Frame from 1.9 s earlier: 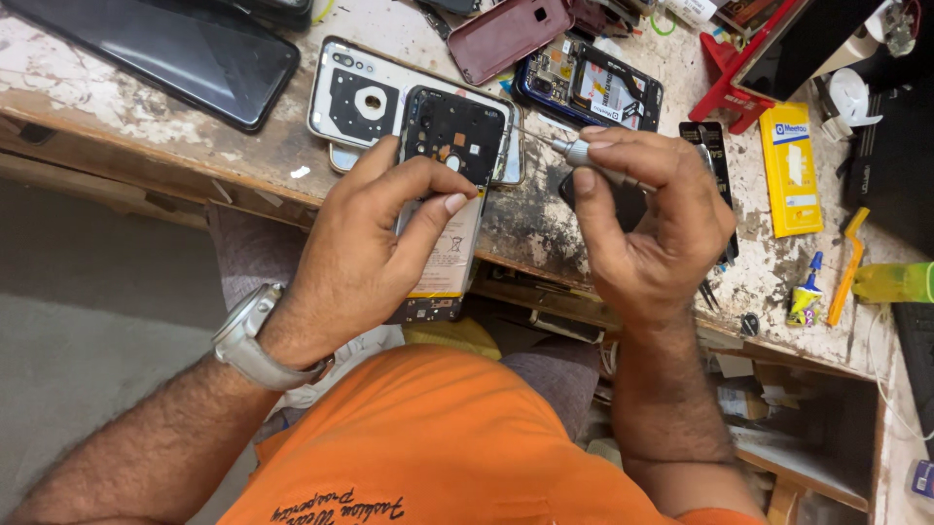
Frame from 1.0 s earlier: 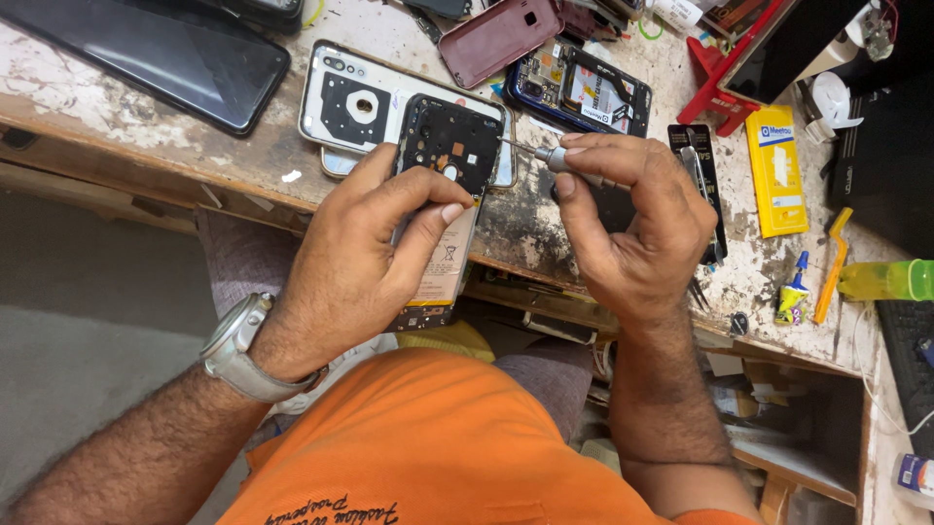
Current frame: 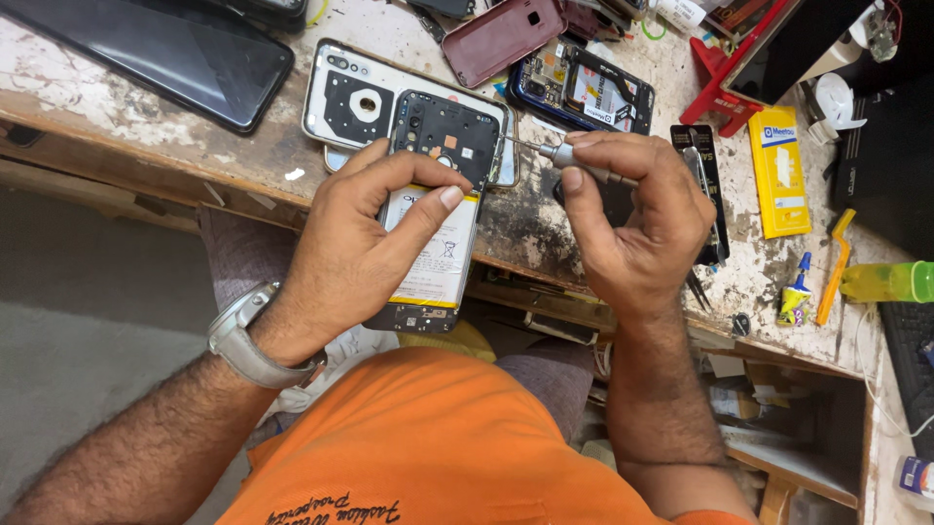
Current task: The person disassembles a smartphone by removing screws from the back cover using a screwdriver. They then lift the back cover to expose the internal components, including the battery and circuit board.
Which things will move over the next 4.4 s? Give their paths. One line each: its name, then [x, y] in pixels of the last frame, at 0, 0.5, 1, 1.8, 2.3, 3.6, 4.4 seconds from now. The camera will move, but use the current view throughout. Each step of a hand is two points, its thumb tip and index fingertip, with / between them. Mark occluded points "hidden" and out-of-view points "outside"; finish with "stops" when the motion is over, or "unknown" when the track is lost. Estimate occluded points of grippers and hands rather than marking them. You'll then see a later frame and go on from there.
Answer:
silver precision screwdriver: [574, 157] [554, 197] [549, 199] [568, 182] [570, 167] [549, 128] [548, 128]
left hand: [450, 198]/[455, 189] [451, 195]/[456, 186] [456, 197]/[458, 185] [457, 208]/[458, 145] [447, 224]/[442, 105] [447, 207]/[400, 73] [445, 206]/[383, 69]
right hand: [575, 166]/[590, 155] [561, 210]/[578, 202] [552, 213]/[571, 203] [570, 192]/[590, 184] [568, 176]/[582, 163] [548, 139]/[579, 112] [534, 134]/[563, 98]

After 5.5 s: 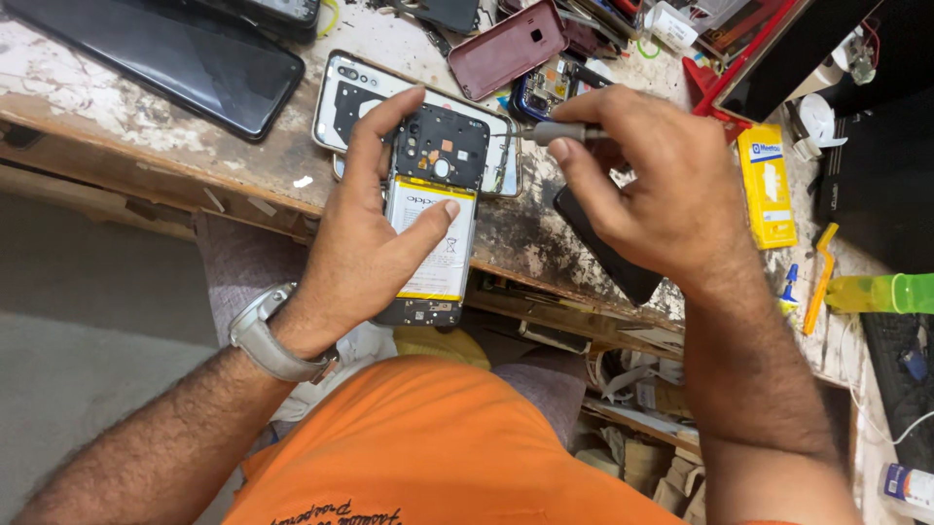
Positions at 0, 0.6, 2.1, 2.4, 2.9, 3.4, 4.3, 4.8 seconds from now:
opened smartphone with exposed battery: [433, 216] [437, 213] [436, 216] [450, 215] [464, 222] [465, 222] [477, 224] [500, 223]
silver precision screwdriver: [563, 133] [534, 175] [547, 193] [580, 173] [568, 176] [571, 178] [608, 174] [693, 166]
left hand: [446, 207]/[414, 93] [457, 188]/[461, 175] [457, 191]/[464, 172] [460, 213]/[428, 80] [468, 230]/[440, 78] [470, 228]/[449, 82] [479, 233]/[461, 90] [506, 228]/[498, 79]
right hand: [556, 140]/[567, 114] [549, 169]/[548, 157] [553, 200]/[559, 173] [575, 184]/[587, 160] [552, 187]/[562, 168] [541, 192]/[559, 159] [560, 200]/[585, 174] [570, 188]/[604, 157]

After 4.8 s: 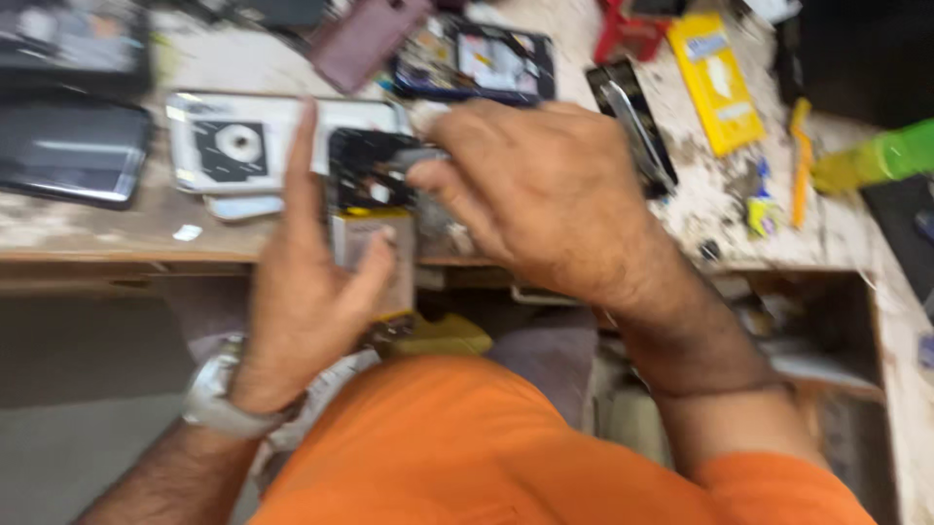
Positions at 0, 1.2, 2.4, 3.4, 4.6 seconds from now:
opened smartphone with exposed battery: [374, 233] [154, 211] [156, 240] [147, 242] [156, 260]
silver precision screwdriver: [426, 157] [620, 113] [595, 134] stops
white phone back cover: [283, 143] [283, 143] [283, 143] [283, 143] [266, 126]
left hand: [391, 233]/[305, 89] [147, 222]/[49, 146] [155, 249]/[119, 215] [129, 245]/[78, 180] [131, 245]/[162, 226]
right hand: [414, 183]/[436, 141] [617, 129]/[650, 129] [407, 164]/[412, 146] [452, 124]/[458, 115] [330, 75]/[334, 67]

